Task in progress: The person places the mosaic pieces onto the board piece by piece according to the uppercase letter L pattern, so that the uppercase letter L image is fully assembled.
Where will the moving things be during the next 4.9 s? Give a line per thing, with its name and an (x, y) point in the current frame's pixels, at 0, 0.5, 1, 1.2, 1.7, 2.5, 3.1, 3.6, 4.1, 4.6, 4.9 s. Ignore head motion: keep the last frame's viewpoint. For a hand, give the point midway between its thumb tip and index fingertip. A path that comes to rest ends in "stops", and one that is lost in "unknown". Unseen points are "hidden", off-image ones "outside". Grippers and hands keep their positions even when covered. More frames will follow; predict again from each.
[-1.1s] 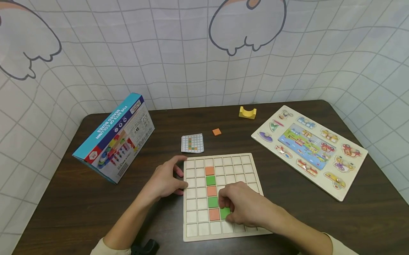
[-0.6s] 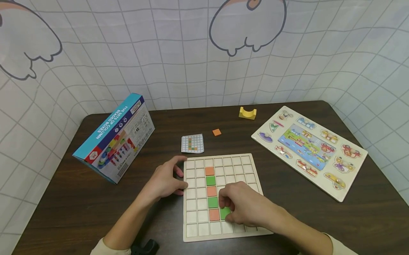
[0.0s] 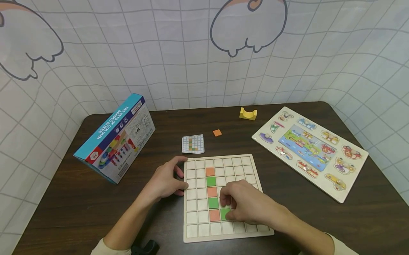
right hand: (225, 208) (226, 204) (226, 183) (226, 174) (222, 153) (218, 137) (215, 134) (214, 134) (214, 135) (216, 135) (218, 137)

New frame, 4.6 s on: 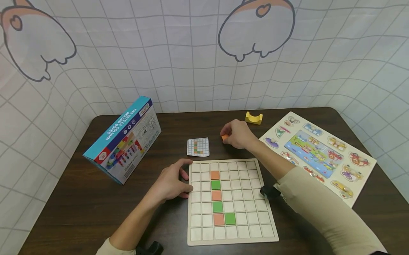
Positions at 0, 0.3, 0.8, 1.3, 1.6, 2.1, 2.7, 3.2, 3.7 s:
orange square mosaic tile: (225, 137) (227, 139) (228, 146) (229, 155) (230, 163) (234, 179) (240, 200) (243, 211) hidden
right hand: (222, 138) (223, 141) (224, 148) (225, 156) (226, 163) (230, 179) (235, 199) (237, 210) unknown

